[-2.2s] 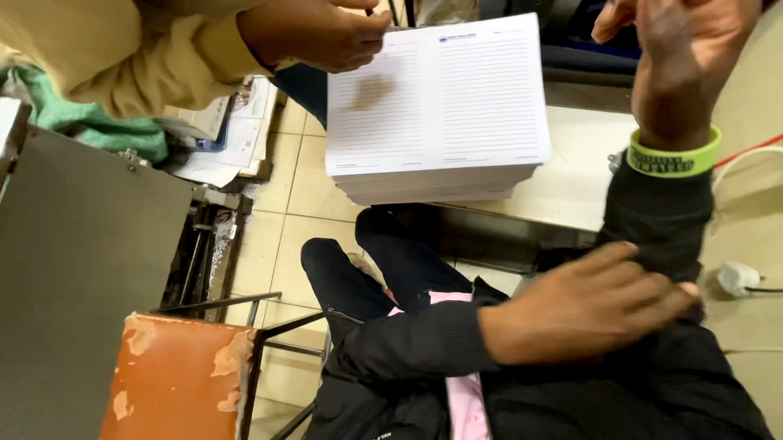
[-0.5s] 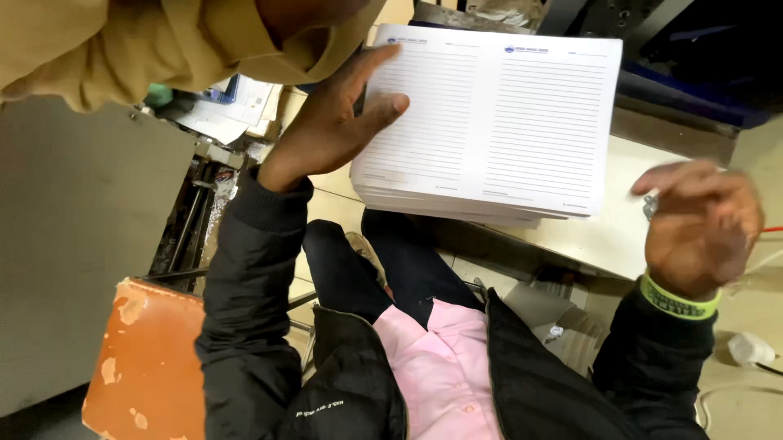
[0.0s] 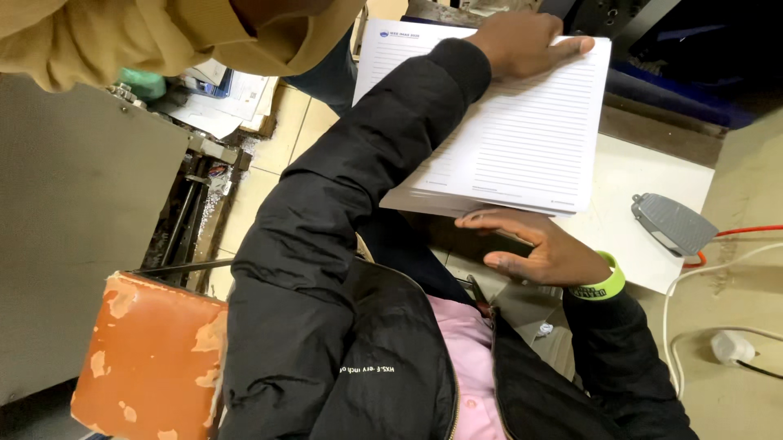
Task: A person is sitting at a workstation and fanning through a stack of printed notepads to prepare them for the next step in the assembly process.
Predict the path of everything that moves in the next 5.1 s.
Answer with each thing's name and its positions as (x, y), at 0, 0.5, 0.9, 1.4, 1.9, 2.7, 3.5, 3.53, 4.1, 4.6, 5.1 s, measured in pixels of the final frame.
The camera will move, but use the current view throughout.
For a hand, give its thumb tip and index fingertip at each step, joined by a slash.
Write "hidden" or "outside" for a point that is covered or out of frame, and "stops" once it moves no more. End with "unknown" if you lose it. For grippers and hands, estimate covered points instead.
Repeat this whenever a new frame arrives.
sheaf of lined notepad sheets: (492, 120) (492, 120) (492, 120) (460, 123) (465, 118) (469, 117) (461, 118) (459, 115) (457, 111) (457, 111) (459, 120)
left hand: (590, 42)/(544, 49) (585, 37)/outside (340, 58)/(338, 40) (349, 90)/(343, 67) (355, 44)/(350, 25) (368, 15)/(381, 9) (353, 69)/(331, 47) (348, 68)/(318, 40) (532, 148)/(527, 159) (326, 78)/(309, 54) (369, 119)/(344, 74)
right hand: (488, 262)/(462, 228) (527, 293)/(492, 259) (676, 159)/(637, 114) (595, 159)/(589, 104) (595, 109)/(582, 94) (416, 238)/(395, 199) (586, 129)/(587, 88) (593, 128)/(606, 90) (584, 187)/(596, 186) (626, 153)/(614, 127) (543, 174)/(547, 126)

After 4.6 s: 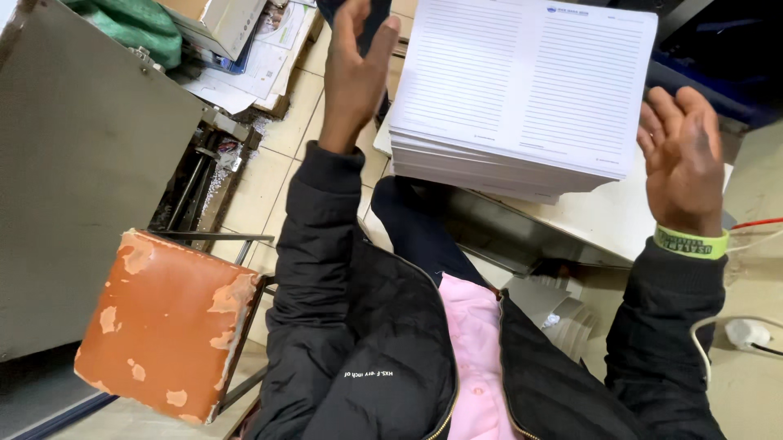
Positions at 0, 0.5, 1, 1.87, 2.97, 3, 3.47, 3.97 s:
sheaf of lined notepad sheets: (522, 76) (526, 81) (542, 60) (542, 63) (559, 58) (558, 62) (566, 71) (567, 72)
left hand: (401, 28)/(379, 8) (432, 78)/(404, 36) (432, 83)/(403, 39) (422, 31)/(434, 1) (460, 71)/(433, 22) (461, 71)/(434, 24) (463, 86)/(435, 40) (462, 90)/(423, 36)
right hand: (692, 117)/(672, 98) (612, 133)/(612, 91) (724, 36)/(621, 33) (650, 58)/outside (690, 86)/(746, 39) (685, 89)/(737, 41) (671, 117)/(714, 55) (656, 112)/(711, 62)

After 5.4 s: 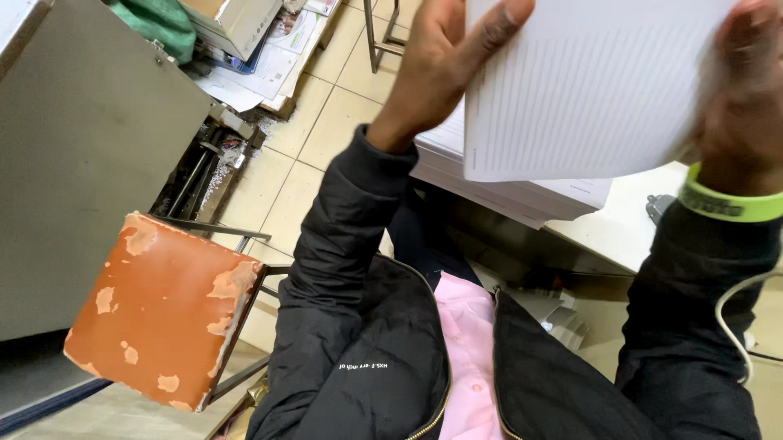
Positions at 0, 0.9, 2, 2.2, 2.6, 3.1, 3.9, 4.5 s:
sheaf of lined notepad sheets: (593, 55) (584, 55) (540, 109) (539, 92) (539, 92) (531, 108) (525, 111) (523, 105)
right hand: (749, 4)/(742, 55) (610, 94)/(631, 62) (625, 107)/(618, 81) (621, 100)/(613, 73) (616, 99)/(613, 69) (617, 118)/(608, 90) (611, 186)/(639, 167) (625, 161)/(614, 152)

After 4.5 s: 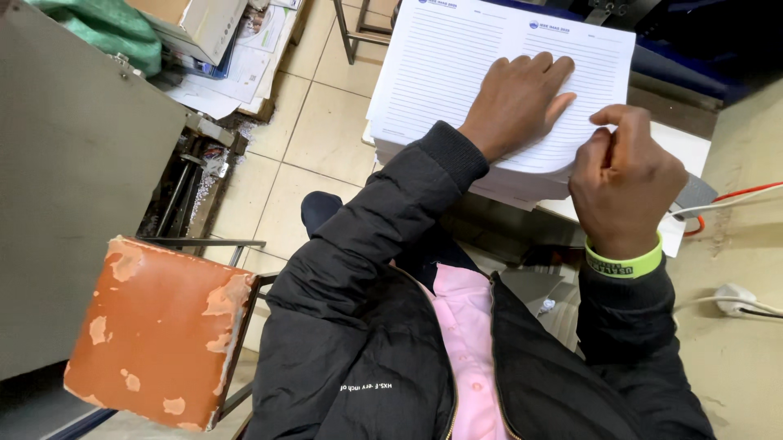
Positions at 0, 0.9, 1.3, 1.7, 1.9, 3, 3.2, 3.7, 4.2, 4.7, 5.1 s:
sheaf of lined notepad sheets: (504, 83) (516, 74) (519, 65) (516, 71) (517, 70) (518, 72) (514, 69) stops
left hand: (574, 93)/(561, 75) (573, 87)/(567, 71) (586, 55)/(581, 27) (592, 87)/(558, 21) (585, 93)/(558, 21) (560, 88)/outside (542, 89)/(569, 40) (573, 99)/(553, 68) (570, 97)/(554, 63) (557, 86)/(530, 56) (574, 94)/(541, 61)
right hand: (617, 133)/(604, 124) (543, 145)/(549, 177) (538, 168)/(545, 190) (555, 177)/(554, 195) (554, 176)/(554, 195) (545, 176)/(548, 194) (544, 178)/(548, 195) (543, 178)/(548, 193) stops

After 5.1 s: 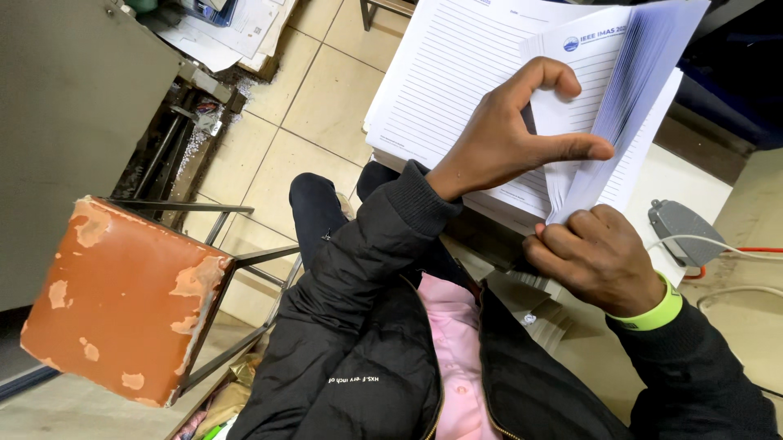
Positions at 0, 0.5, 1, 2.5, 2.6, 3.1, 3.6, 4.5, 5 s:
left hand: (601, 151)/(571, 99) (588, 146)/(569, 96) (573, 130)/(555, 76) (597, 150)/(604, 79) (597, 150)/(607, 81) (587, 136)/(587, 28) (595, 147)/(589, 47) (587, 142)/(579, 46) (573, 120)/(603, 51)
right hand: (540, 225)/(544, 241) (541, 227)/(542, 242) (558, 241)/(564, 233) (547, 232)/(546, 242) (548, 231)/(545, 242) (550, 232)/(546, 243) (544, 234)/(542, 245) stops

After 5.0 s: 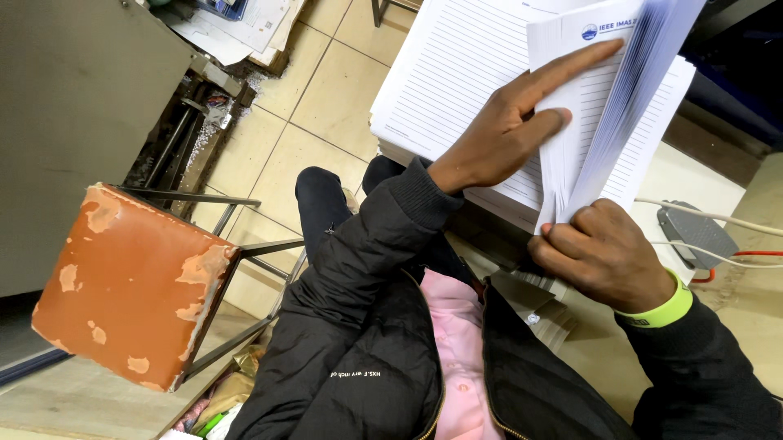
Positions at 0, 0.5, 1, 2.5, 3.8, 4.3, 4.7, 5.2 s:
left hand: (579, 113)/(611, 43) (598, 152)/(595, 37) (593, 146)/(589, 39) (592, 137)/(590, 57) (555, 114)/(606, 100) (619, 144)/(611, 77) (609, 140)/(608, 72) (607, 139)/(607, 72)
right hand: (545, 230)/(543, 240) (546, 227)/(546, 240) (548, 227)/(547, 242) (542, 235)/(543, 243) (547, 225)/(538, 234) (554, 237)/(553, 244) (551, 242)/(552, 243) (549, 249)/(549, 243)

